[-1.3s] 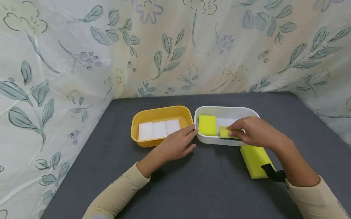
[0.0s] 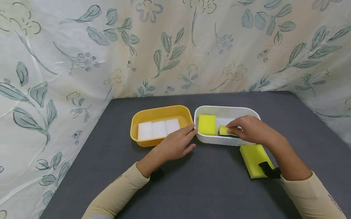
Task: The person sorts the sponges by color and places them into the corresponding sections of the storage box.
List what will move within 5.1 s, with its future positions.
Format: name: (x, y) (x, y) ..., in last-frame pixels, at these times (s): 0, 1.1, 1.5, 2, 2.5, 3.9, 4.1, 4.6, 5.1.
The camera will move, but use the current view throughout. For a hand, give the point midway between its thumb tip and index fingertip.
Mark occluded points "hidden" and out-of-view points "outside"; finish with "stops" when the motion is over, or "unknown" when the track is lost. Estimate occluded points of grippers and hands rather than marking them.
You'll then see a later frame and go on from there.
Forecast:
right hand: (229, 132) (230, 137) (229, 141) (228, 140) (228, 139) (230, 139) (231, 139) (244, 144) (259, 172)

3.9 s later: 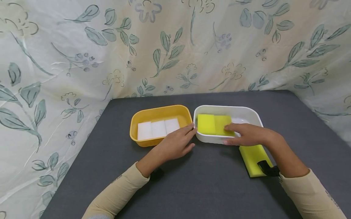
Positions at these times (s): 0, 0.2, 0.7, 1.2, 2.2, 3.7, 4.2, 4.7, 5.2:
yellow sponge with dark scouring side: (256, 160) (256, 160) (256, 160) (256, 160) (258, 167) (254, 141) (257, 136) (251, 136) (250, 135)
right hand: (226, 137) (227, 137) (239, 141) (254, 169) (255, 176) (250, 147) (254, 142) (253, 141) (251, 139)

